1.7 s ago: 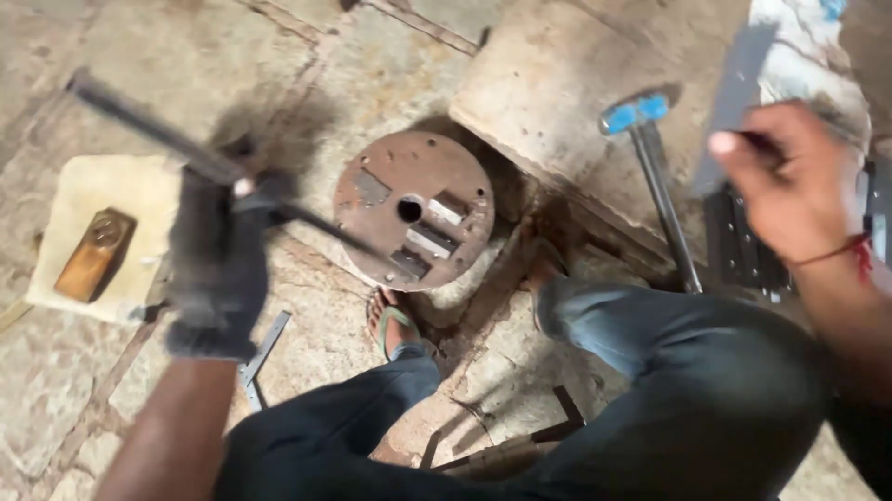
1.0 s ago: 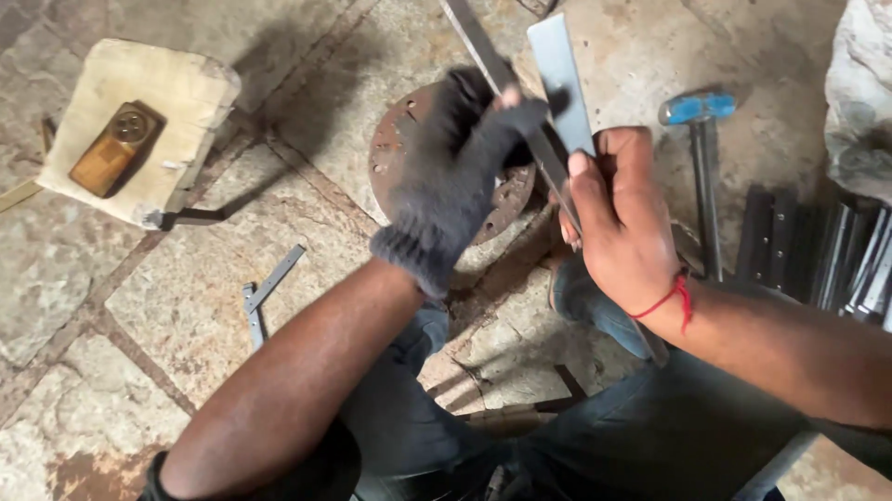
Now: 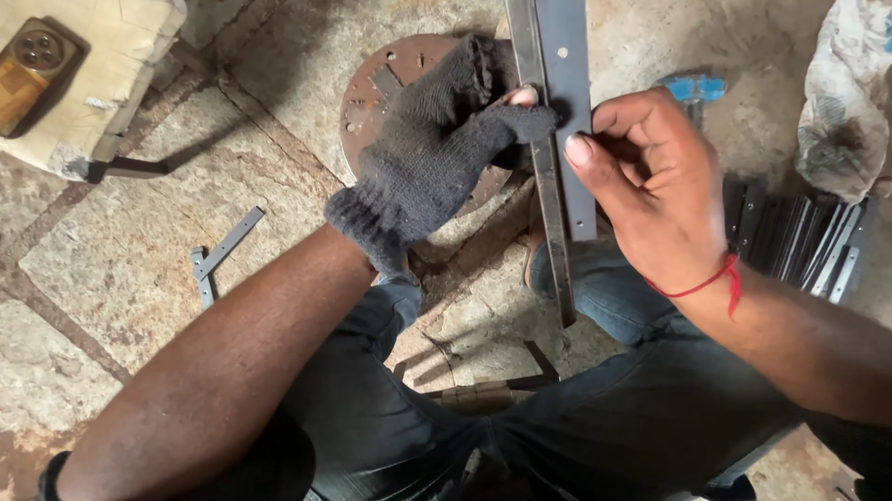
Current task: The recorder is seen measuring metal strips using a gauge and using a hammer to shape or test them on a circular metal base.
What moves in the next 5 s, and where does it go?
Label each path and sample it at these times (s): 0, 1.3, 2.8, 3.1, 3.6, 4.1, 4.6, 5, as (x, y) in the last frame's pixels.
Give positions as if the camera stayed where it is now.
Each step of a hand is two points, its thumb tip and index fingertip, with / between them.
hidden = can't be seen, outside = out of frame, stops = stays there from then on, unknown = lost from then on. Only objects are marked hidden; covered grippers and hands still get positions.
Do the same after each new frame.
long steel straightedge gauge: (538, 139) (538, 151) (543, 160) (544, 162) (535, 160) stops
flat metal strip with holes: (570, 111) (638, 126) (569, 133) (570, 135) (564, 137) stops
left hand: (530, 109)/(532, 86) (531, 110)/(522, 100) (532, 121)/(522, 115) (529, 124)/(523, 114) (520, 119)/(518, 107) (515, 114)/(514, 118) (519, 120)/(516, 106) (518, 121)/(517, 105)
right hand: (577, 148)/(594, 138) (644, 130)/(631, 125) (571, 149)/(564, 109) (573, 152)/(564, 112) (568, 149)/(557, 111) (565, 150)/(552, 110) (559, 162)/(551, 111) (560, 166)/(552, 115)

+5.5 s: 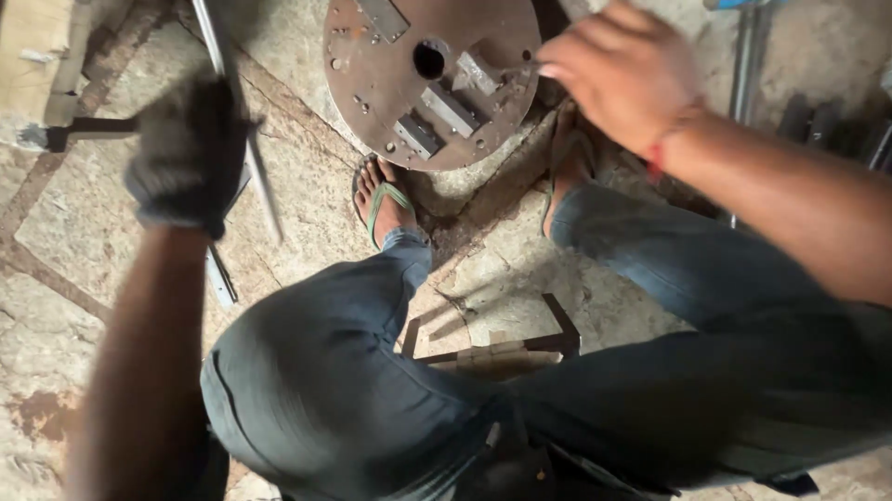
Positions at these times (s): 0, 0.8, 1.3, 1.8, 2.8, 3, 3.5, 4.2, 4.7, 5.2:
long steel straightedge gauge: (231, 104) (295, 207) stops
flat metal strip with holes: (509, 73) (478, 79) (478, 74) (472, 67) (461, 107) (457, 101) (464, 98) (472, 83) (464, 98) (463, 110)
hammer with blue head: (746, 77) (746, 77) (790, 63) (698, 76) (475, 120) (479, 123) (488, 127) (467, 128) (474, 123) (469, 120)
left hand: (221, 166)/(220, 152) (448, 122)/(435, 109) (426, 122)/(418, 124) (437, 120)/(426, 124) (432, 130)/(423, 133) (436, 134)/(423, 135) (442, 140)/(426, 134) (442, 103)/(432, 108) (443, 141)/(429, 138) (440, 130)/(432, 136)
right hand: (548, 72)/(560, 59) (480, 96)/(477, 87) (768, 108)/(811, 103) (685, 126)/(694, 161) (502, 184)/(524, 192) (500, 187)/(522, 198) (501, 185)/(524, 193) (492, 196)/(515, 206) (493, 185)/(515, 194) (496, 186)/(517, 192)

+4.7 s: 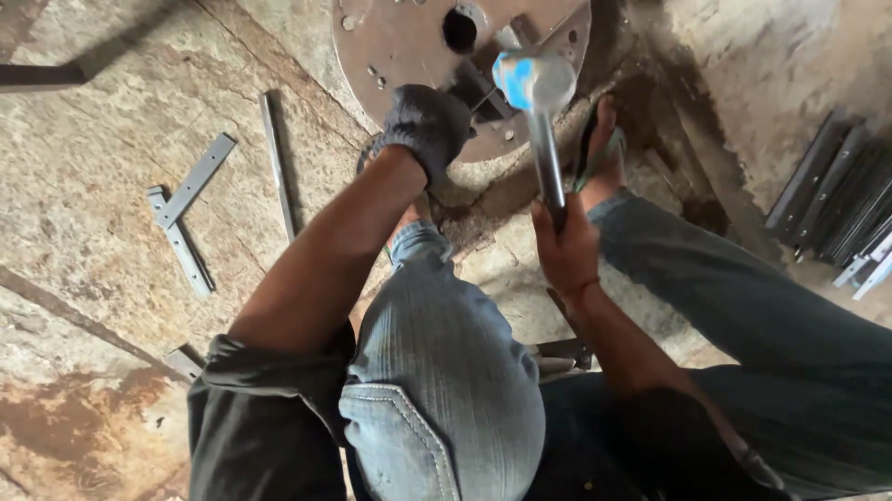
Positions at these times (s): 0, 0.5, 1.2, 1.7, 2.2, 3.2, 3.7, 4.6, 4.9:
long steel straightedge gauge: (284, 206) (284, 206) (284, 206) (284, 206) (284, 206) (284, 206) (275, 169) (672, 216) (866, 282)
flat metal strip with holes: (499, 86) (494, 98) (499, 87) (505, 78) (512, 61) (542, 50) (507, 83) (717, 170) (825, 187)
hammer with blue head: (545, 146) (542, 144) (556, 128) (567, 131) (585, 124) (794, 84) stops
left hand: (469, 134)/(450, 127) (465, 120)/(452, 122) (467, 133)/(451, 124) (466, 131)/(452, 119) (473, 131)/(457, 119) (490, 150)/(505, 148) (334, 143)/(269, 117) (671, 208)/(673, 73) (890, 243)/(887, 90)
right hand: (534, 203)/(553, 212) (540, 206)/(558, 212) (544, 192)/(555, 197) (552, 197)/(571, 199) (560, 194)/(575, 201) (568, 86)/(543, 77) (500, 124)/(499, 108) (670, 240)/(696, 198) (746, 274)/(796, 225)

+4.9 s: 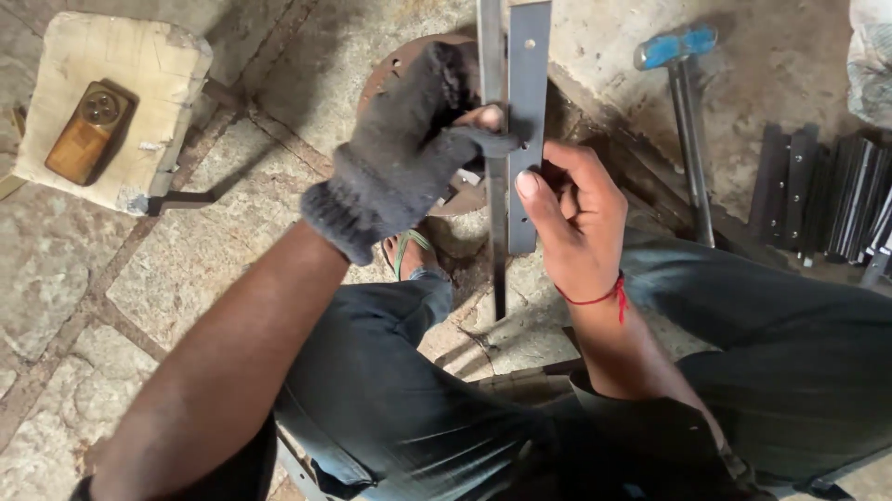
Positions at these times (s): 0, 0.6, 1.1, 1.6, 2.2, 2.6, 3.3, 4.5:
long steel straightedge gauge: (493, 139) (499, 156) (499, 163) (498, 163) (501, 164) (500, 164) (494, 159) (498, 167)
flat metal strip with holes: (525, 128) (524, 126) (523, 125) (522, 129) (527, 127) (524, 130) (552, 144) (516, 134)
left hand: (490, 122)/(486, 81) (490, 140)/(487, 75) (481, 131)/(484, 90) (484, 131)/(489, 94) (483, 128)/(485, 87) (490, 128)/(489, 100) (487, 133)/(483, 84) (487, 128)/(485, 96)
right hand: (526, 185)/(535, 152) (524, 175)/(527, 146) (525, 176)/(524, 144) (521, 179)/(523, 154) (525, 179)/(528, 151) (523, 182)/(524, 156) (576, 153)/(550, 127) (521, 177)/(525, 158)

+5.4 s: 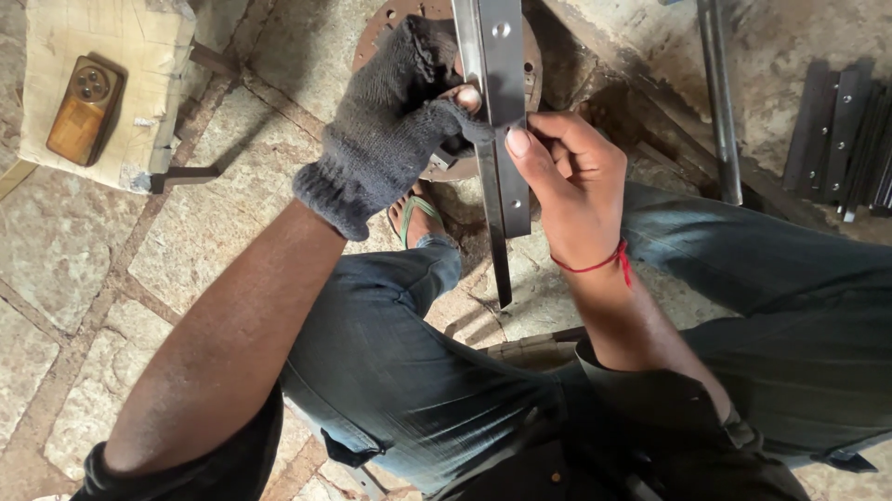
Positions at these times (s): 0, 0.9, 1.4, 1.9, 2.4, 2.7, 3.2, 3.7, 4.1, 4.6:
long steel straightedge gauge: (482, 139) (483, 136) (482, 139) (484, 137) (486, 138) (487, 138) (486, 139) (486, 138) (483, 138) (417, 47)
flat metal strip with holes: (509, 97) (508, 95) (506, 95) (508, 94) (510, 97) (511, 97) (513, 98) (513, 98) (510, 97) (533, 91)
left hand: (480, 100)/(474, 66) (463, 109)/(460, 64) (473, 101)/(467, 66) (467, 105)/(465, 63) (471, 105)/(474, 64) (469, 109)/(473, 64) (481, 105)/(476, 52) (485, 114)/(477, 47) (477, 102)/(477, 69) (429, 49)/(433, 37)
right hand: (516, 141)/(514, 128) (516, 139)/(517, 126) (515, 140)/(513, 126) (518, 139)/(516, 125) (518, 141)/(518, 129) (518, 143)/(518, 131) (520, 144)/(520, 128) (521, 144)/(520, 128) (517, 144)/(517, 132) (537, 127)/(533, 118)

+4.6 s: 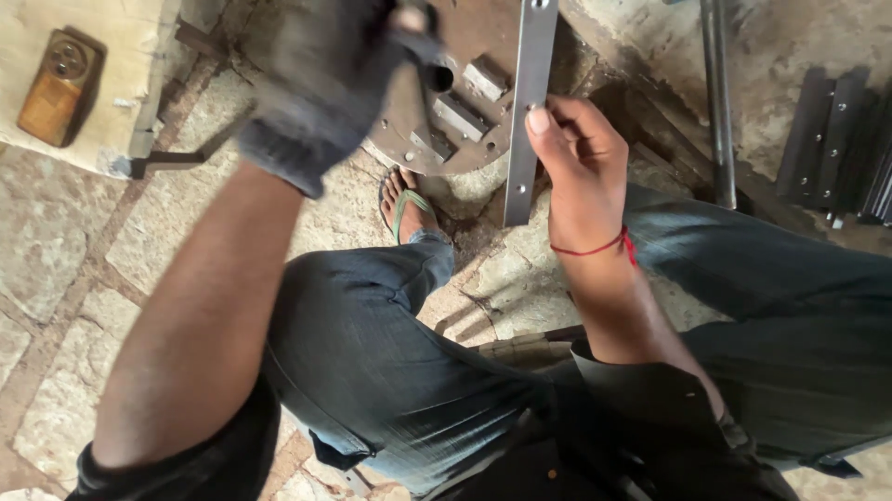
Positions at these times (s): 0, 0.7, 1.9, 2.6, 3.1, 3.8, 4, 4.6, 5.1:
long steel straightedge gauge: (415, 35) (328, 240) (357, 237) stops
flat metal strip with holes: (531, 84) (484, 153) (483, 148) (491, 146) (485, 151) (487, 157) (499, 143) (496, 132) (478, 161)
hammer with blue head: (716, 81) (716, 81) (728, 124) (594, 135) (505, 161) (491, 176) (485, 183) (482, 178) (490, 170)
left hand: (426, 38)/(431, 26) (342, 241)/(324, 233) (471, 196)/(456, 175) (468, 167)/(467, 179) (465, 184)/(457, 185) (466, 183)/(459, 183) (467, 181)/(463, 183) (464, 173)/(460, 184) (465, 194)/(455, 189)
right hand: (535, 119)/(530, 111) (479, 155)/(491, 157) (727, 142)/(740, 123) (605, 161)/(596, 175) (524, 203)/(540, 214) (504, 214)/(525, 224) (505, 223)/(525, 231) (508, 223)/(529, 232) (513, 210)/(533, 222)

